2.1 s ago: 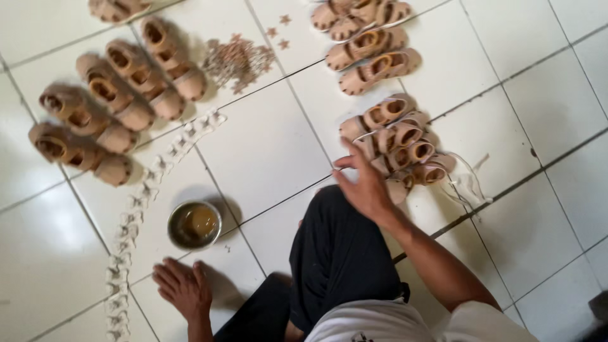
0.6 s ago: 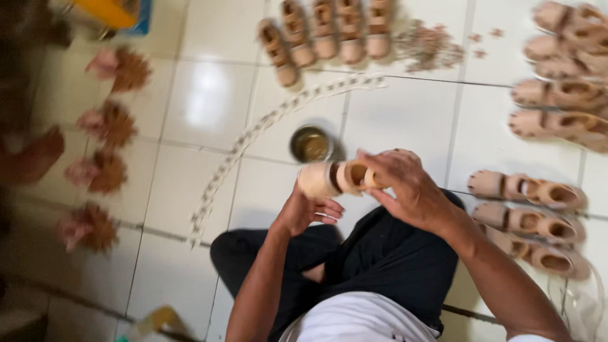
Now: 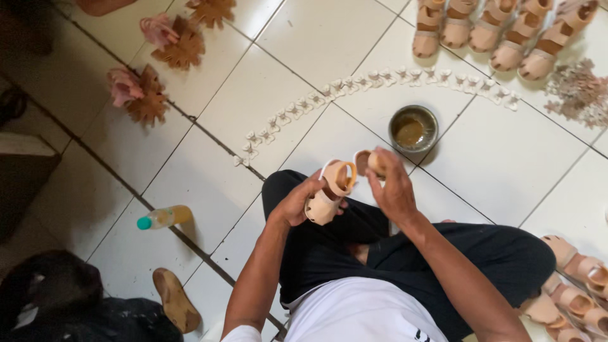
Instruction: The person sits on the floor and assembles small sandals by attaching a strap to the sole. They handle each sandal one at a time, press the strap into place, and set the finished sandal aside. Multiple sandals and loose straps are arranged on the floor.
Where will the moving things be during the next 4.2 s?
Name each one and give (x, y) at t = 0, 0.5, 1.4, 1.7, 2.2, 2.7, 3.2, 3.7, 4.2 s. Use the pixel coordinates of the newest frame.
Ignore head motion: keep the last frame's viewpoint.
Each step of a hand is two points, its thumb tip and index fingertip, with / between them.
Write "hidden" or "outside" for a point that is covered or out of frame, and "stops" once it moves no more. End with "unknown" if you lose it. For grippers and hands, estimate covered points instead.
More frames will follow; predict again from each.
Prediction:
small peach sandal: (330, 193) (332, 196) (379, 209) (385, 211) (388, 208) (387, 199) (366, 169) (361, 169) (373, 203)
small peach sandal: (371, 165) (368, 143) stops
left hand: (322, 180)/(337, 165) (316, 164)/(363, 176) (344, 176)/(388, 187) (338, 180)/(375, 180) (356, 184)/(369, 168) (367, 183)/(369, 164) (332, 150)/(364, 149) (327, 149)/(358, 142) (345, 164)/(371, 161)
right hand: (369, 172)/(378, 149) (369, 188)/(388, 151) (404, 199)/(423, 171) (392, 218)/(423, 175) (397, 192)/(417, 166) (387, 197)/(415, 161) (396, 139)/(410, 121) (409, 150)/(415, 140) (377, 192)/(402, 151)

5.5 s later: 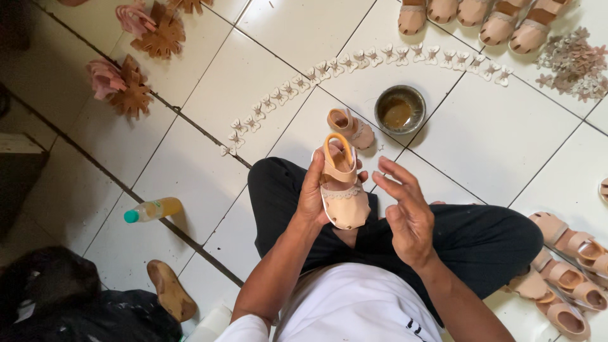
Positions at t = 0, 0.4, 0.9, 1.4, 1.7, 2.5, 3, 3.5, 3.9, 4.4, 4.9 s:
small peach sandal: (343, 185) (347, 197) (365, 175) (388, 166) (375, 156) (379, 160) (385, 177) (386, 174) (373, 198) (360, 196) (352, 190)
left hand: (316, 151)/(344, 148) (327, 160)/(351, 155) (366, 168)/(367, 185) (361, 135)/(371, 153) (369, 148)/(373, 168) (381, 158)/(377, 182) (363, 161)/(371, 182) (354, 161)/(364, 171) (359, 190)/(358, 156) (334, 168)/(358, 155) (315, 150)/(350, 147)
right hand: (384, 203)/(379, 177) (365, 187)/(385, 149) (372, 184)/(390, 165) (378, 204)/(400, 209) (393, 181)/(420, 166) (393, 171)/(418, 159) (399, 183)/(430, 137) (409, 167)/(417, 137) (414, 182)/(429, 139) (383, 206)/(414, 161) (424, 220)/(370, 182)

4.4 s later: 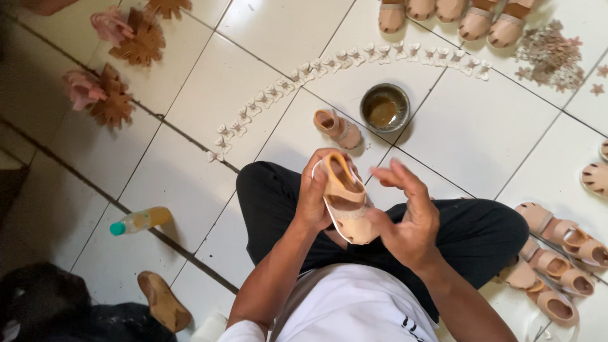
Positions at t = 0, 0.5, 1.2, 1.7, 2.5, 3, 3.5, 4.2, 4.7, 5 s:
small peach sandal: (347, 199) (340, 193) (343, 186) (342, 192) (309, 164) (304, 139) (292, 143) stops
small peach sandal: (337, 128) (337, 128) (337, 128) (337, 128) (337, 128) (327, 113) (334, 151) (344, 188) (344, 160) (345, 187)
left hand: (319, 172)/(343, 157) (299, 155)/(335, 150) (311, 154)/(327, 149) (322, 153)/(327, 154) (286, 130)/(303, 130) (282, 102)/(289, 107) (311, 115)/(360, 118) (316, 147)/(358, 154) (312, 125)/(351, 130) (324, 133)/(367, 147)
right hand: (369, 208)/(397, 162) (408, 222)/(355, 185) (398, 210)/(353, 178) (363, 231)/(357, 178) (363, 163)/(383, 129) (337, 125)/(333, 93) (354, 164)/(385, 122) (365, 189)/(391, 146) (373, 203)/(402, 196) (385, 203)/(414, 168)

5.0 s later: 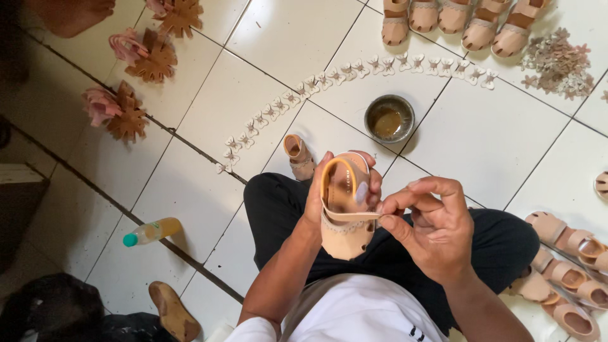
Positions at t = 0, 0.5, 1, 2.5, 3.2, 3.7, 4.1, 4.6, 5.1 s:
small peach sandal: (347, 206) (354, 217) (365, 205) (329, 162) (334, 175) (336, 186) (334, 192) (338, 186) (340, 188)
left hand: (327, 151)/(370, 164) (338, 159)/(381, 179) (339, 163)/(371, 163) (305, 143)/(337, 136) (329, 164)/(334, 142) (318, 161)/(340, 148) (321, 167)/(343, 151) (329, 166)/(336, 148) (337, 162)/(340, 154)
right hand: (388, 220)/(415, 187) (387, 215)/(411, 187) (393, 196)/(413, 173) (371, 130)/(383, 117) (348, 177)/(376, 136) (394, 206)/(367, 173) (409, 210)/(359, 181) (404, 207)/(362, 178) (367, 225)/(367, 175)

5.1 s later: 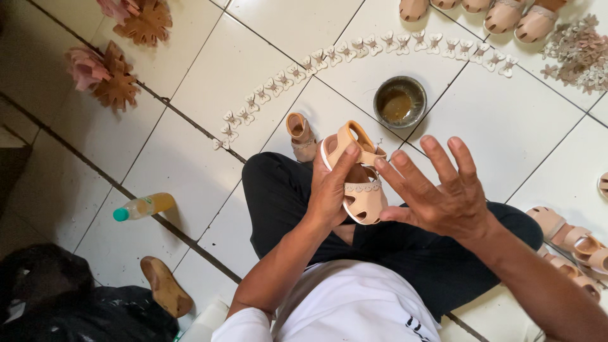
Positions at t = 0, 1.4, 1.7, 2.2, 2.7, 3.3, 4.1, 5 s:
small peach sandal: (301, 137) (309, 133) (321, 117) (327, 125) (329, 121) (343, 82) outside outside
small peach sandal: (357, 174) (380, 156) (370, 152) (365, 153) (344, 144) (362, 128) outside outside
left hand: (351, 145)/(352, 136) (301, 119)/(296, 116) (337, 121)/(342, 116) (349, 131)/(352, 122) (324, 126)/(328, 101) (313, 112)/(316, 86) (354, 76)/(349, 53) (355, 77)/(350, 53)
right hand: (378, 213)/(381, 160) (379, 176)/(411, 133) (375, 169)/(394, 128) (367, 169)/(383, 128) (343, 157)/(339, 125) (354, 112)/(368, 64) outside outside

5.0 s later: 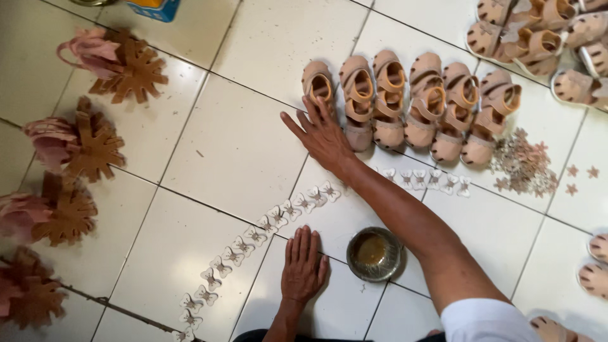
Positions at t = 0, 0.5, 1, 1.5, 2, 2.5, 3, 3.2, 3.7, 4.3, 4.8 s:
small peach sandal: (550, 331) (550, 331) (550, 331) (536, 334) (521, 329) outside outside outside outside (336, 334) outside
small peach sandal: outside outside outside outside outside outside (338, 317) stops
left hand: (325, 255)/(313, 230) (327, 266)/(317, 239) (370, 340)/(361, 334) outside outside outside outside outside outside outside outside
right hand: (307, 136)/(277, 112) (350, 280)/(354, 251) outside outside outside outside outside outside outside outside (363, 317)/(370, 283)

